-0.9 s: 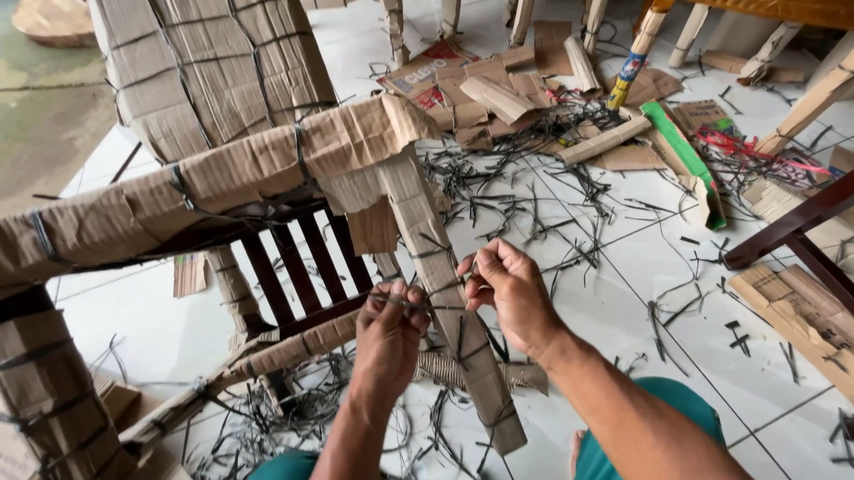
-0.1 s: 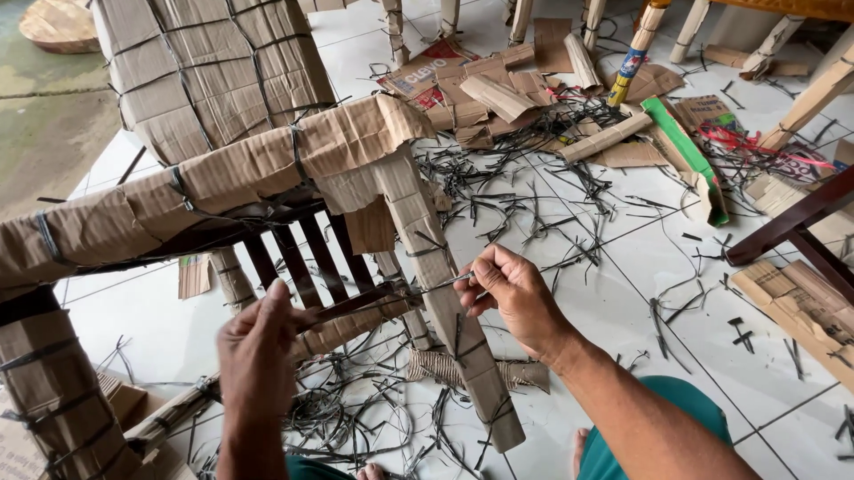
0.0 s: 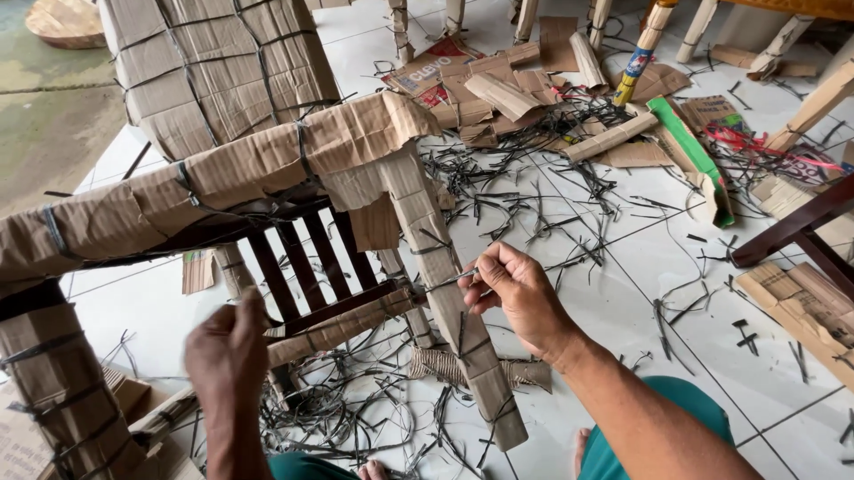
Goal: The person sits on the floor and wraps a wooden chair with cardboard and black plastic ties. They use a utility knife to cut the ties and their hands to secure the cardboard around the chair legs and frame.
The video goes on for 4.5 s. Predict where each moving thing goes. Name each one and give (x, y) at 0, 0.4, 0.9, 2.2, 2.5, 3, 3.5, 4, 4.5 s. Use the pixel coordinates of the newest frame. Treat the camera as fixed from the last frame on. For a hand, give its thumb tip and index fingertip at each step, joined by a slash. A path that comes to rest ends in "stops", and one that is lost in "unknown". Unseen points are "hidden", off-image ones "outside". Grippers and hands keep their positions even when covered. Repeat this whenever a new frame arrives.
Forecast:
black plastic tie: (432, 287) (437, 285) (446, 283) (424, 288) (427, 289) (434, 286) (423, 287) (434, 285) (478, 292)
left hand: (251, 294)/(254, 321) (426, 297)/(383, 263) (414, 289)/(412, 298) (413, 303)/(404, 279) (421, 302)/(407, 282) (408, 303)/(404, 278) (402, 280)/(415, 289) (405, 267)/(415, 290) (457, 306)/(454, 263)
right hand: (480, 259)/(474, 276) (479, 259)/(477, 274) (485, 249)/(482, 270) (447, 305)/(440, 278) (435, 299)/(434, 281) (466, 276)/(466, 289) (451, 270)/(456, 295) (459, 259)/(467, 279) (545, 269)/(538, 275)

